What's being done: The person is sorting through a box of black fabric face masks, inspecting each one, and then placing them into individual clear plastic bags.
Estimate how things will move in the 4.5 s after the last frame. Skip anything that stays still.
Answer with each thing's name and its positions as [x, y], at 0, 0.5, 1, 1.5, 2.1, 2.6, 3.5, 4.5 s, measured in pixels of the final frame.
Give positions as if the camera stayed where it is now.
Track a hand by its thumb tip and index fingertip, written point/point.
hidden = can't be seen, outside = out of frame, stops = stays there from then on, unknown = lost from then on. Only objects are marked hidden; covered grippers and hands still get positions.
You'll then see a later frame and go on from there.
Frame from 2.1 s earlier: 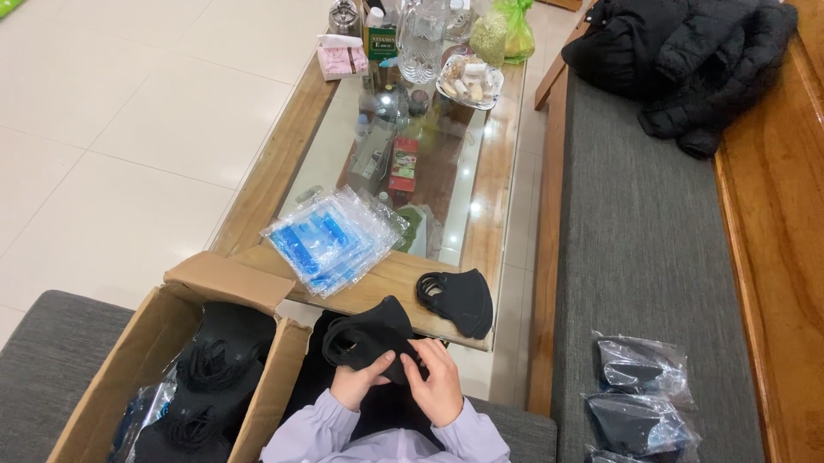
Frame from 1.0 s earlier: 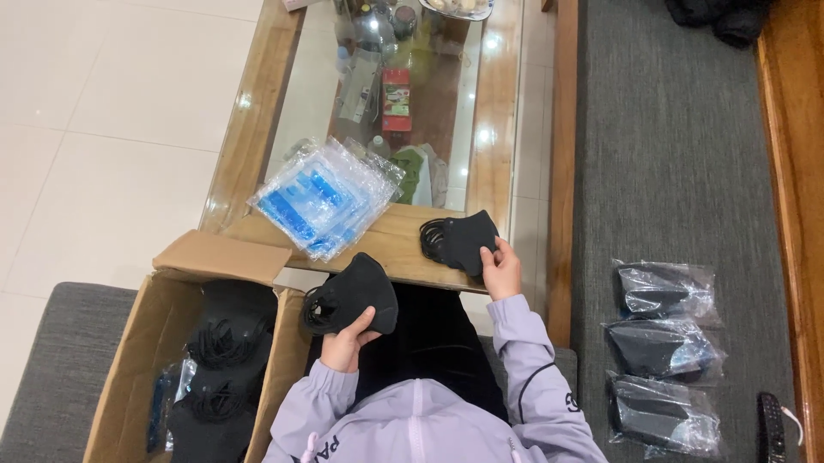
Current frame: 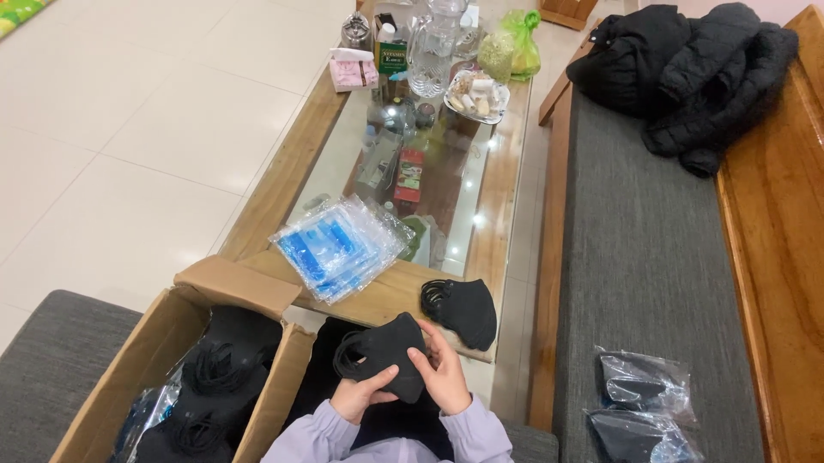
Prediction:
stack of black face masks: [384, 355] [390, 363] [392, 365] [391, 370] [376, 344] [367, 347] [367, 350] [387, 362]
black face mask: hidden hidden hidden hidden hidden [429, 334] [462, 306] [467, 309]
left hand: [396, 367]/[394, 352] [401, 375]/[399, 356] [402, 377]/[401, 361] [404, 381]/[403, 368] [389, 360]/[385, 347] [381, 363]/[371, 348] [382, 366]/[373, 354] [398, 379]/[394, 359]
right hand: [410, 349]/[414, 321] [414, 343]/[416, 316] [416, 341]/[416, 328] [421, 341]/[420, 345] [408, 361]/[409, 357] [449, 330]/[448, 324] [476, 321]/[483, 307] [410, 347]/[414, 318]

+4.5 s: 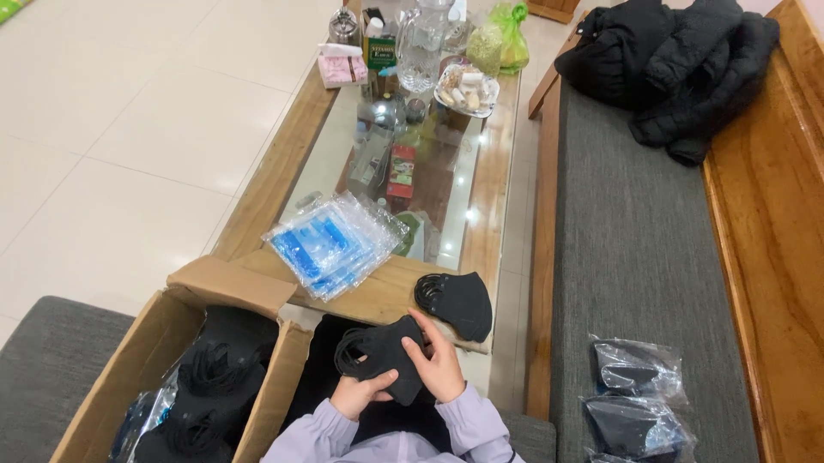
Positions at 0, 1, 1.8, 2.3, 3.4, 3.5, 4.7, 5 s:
stack of black face masks: [384, 355] [383, 357] [366, 341] [363, 343] [388, 355] [388, 357] [378, 343] [362, 341]
black face mask: hidden hidden [429, 319] [458, 301] [461, 301] [461, 301] [461, 301] hidden
left hand: [395, 372]/[390, 353] [399, 372]/[396, 359] [389, 355]/[370, 346] [377, 359]/[366, 346] [400, 369]/[397, 352] [402, 370]/[399, 353] [400, 362]/[386, 354] [382, 356]/[367, 350]
right hand: [405, 339]/[409, 310] [409, 339]/[408, 333] [443, 325]/[444, 329] [473, 310]/[486, 295] [415, 341]/[418, 310] [415, 340]/[418, 309] [419, 344]/[414, 338] [460, 318]/[463, 317]

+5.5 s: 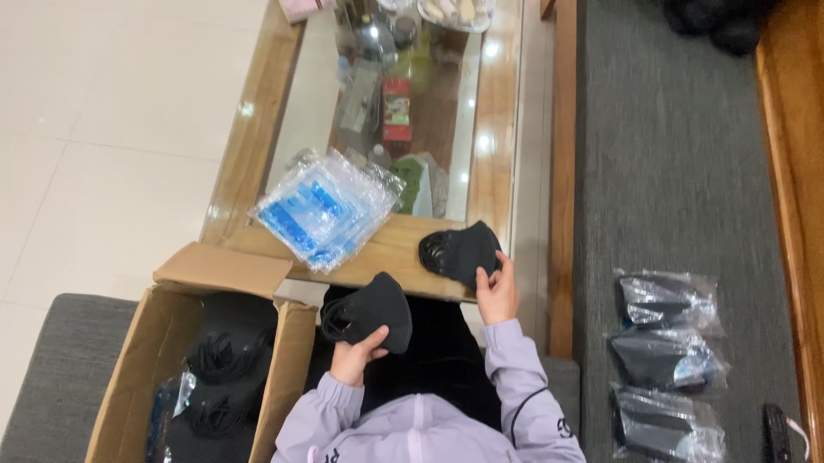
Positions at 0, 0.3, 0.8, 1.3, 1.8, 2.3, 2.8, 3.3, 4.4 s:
stack of black face masks: [371, 314] [373, 314] [384, 314] [400, 326] [399, 335] [399, 336] [377, 311] [369, 310] [367, 315]
black face mask: [467, 253] [464, 257] [463, 271] [463, 271] [463, 271] [463, 271] [463, 271] [463, 271] hidden
black face mask: hidden hidden hidden hidden hidden hidden hidden [428, 271] [463, 252]
left hand: [385, 329]/[375, 317] [388, 328]/[382, 317] [398, 329]/[395, 320] [414, 339]/[410, 324] [418, 343]/[412, 327] [419, 343]/[413, 329] [397, 324]/[393, 315] [388, 325]/[383, 316] [383, 330]/[374, 317]
right hand: [481, 270]/[496, 253] [480, 270]/[488, 253] [443, 286]/[438, 274] [415, 311]/[419, 279] [416, 311]/[418, 310] [423, 308]/[412, 305] [410, 327]/[413, 312] [444, 281]/[452, 283] [483, 265]/[493, 247]

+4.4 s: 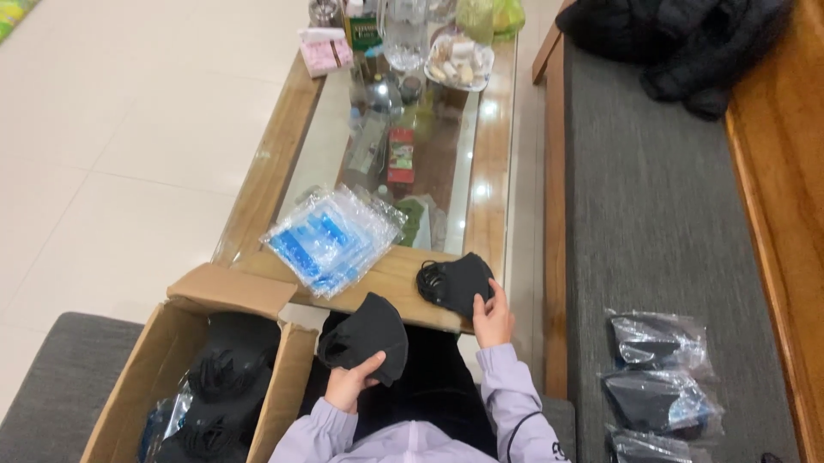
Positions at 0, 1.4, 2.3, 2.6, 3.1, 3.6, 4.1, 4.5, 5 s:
stack of black face masks: [367, 340] [394, 359] [369, 343] [364, 340] [368, 340] [378, 340] [398, 355] stops
black face mask: hidden hidden [431, 305] [466, 281] [464, 284] stops
left hand: [382, 354]/[373, 343] [408, 370]/[405, 356] [382, 357]/[372, 342] [377, 359]/[364, 340] [383, 356]/[370, 338] [392, 354]/[383, 338] [409, 366]/[407, 349] stops
right hand: [479, 296]/[490, 280] [420, 331]/[416, 327] [443, 312]/[449, 316] [475, 294]/[486, 283] [478, 300]/[492, 282] [449, 310]/[450, 297] [418, 335]/[420, 307] [423, 330]/[424, 312] [427, 330]/[423, 328]

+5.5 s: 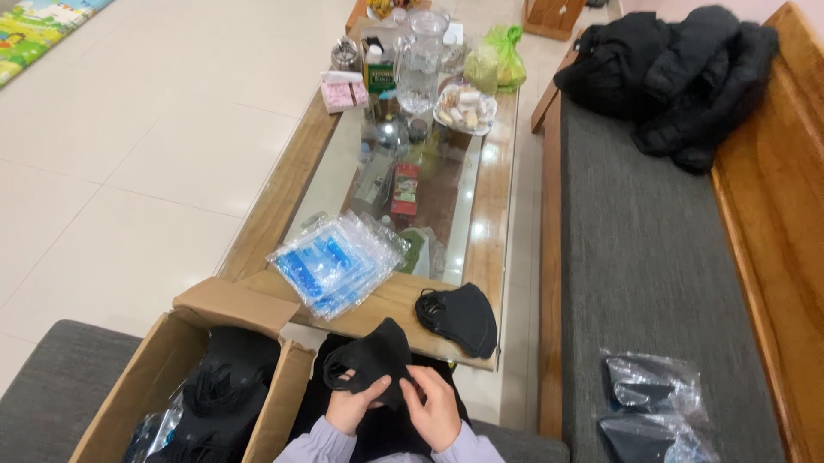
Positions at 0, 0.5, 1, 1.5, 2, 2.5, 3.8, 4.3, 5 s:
stack of black face masks: [371, 360] [352, 364] [359, 366] [370, 367] [379, 373] [383, 382] [389, 393] [384, 384] [367, 368]
left hand: [387, 377]/[382, 368] [365, 381]/[356, 367] [371, 382]/[362, 366] [384, 385]/[378, 371] [390, 388]/[389, 377] [395, 395]/[386, 389] [398, 396]/[398, 381] [395, 388]/[394, 376] [381, 390]/[371, 369]
right hand: [403, 381]/[400, 372] [468, 327]/[479, 317] [475, 335]/[487, 314] [430, 346]/[434, 327] [406, 371]/[411, 337] [412, 367]/[411, 341] [416, 363]/[410, 363] [412, 369]/[411, 357] [442, 361]/[427, 353]

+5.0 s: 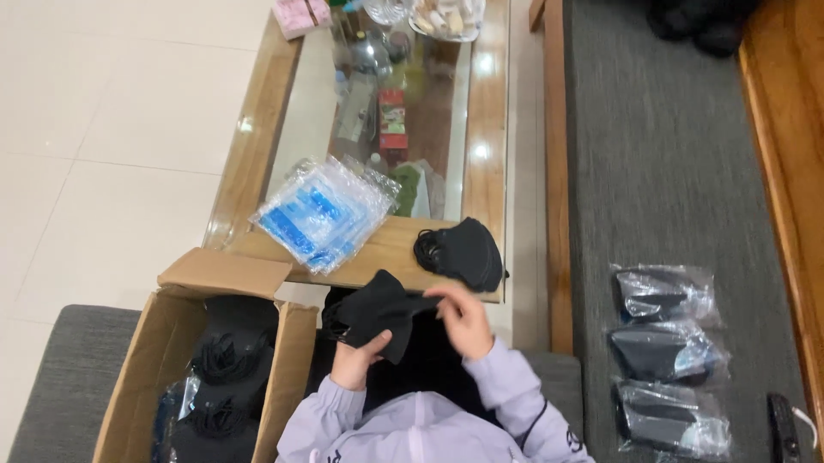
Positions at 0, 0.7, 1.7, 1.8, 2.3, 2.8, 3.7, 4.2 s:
stack of black face masks: [372, 315] [368, 313] [393, 321] [394, 325] [395, 329] [373, 310] [363, 315] [368, 315]
black face mask: [415, 306] [460, 251] [461, 256] [461, 256] [461, 256] [461, 256] hidden hidden
left hand: [389, 334]/[377, 314] [385, 329]/[372, 312] [405, 332]/[400, 311] [407, 334]/[402, 312] [410, 336]/[406, 316] [391, 322]/[388, 313] [379, 333]/[369, 318] [385, 333]/[375, 318]
right hand: [446, 301]/[430, 295] [479, 266]/[489, 245] [418, 306]/[417, 277] [417, 306]/[416, 277] [419, 306]/[416, 281] [405, 327]/[404, 316] [478, 268]/[488, 251] [478, 271]/[481, 250]

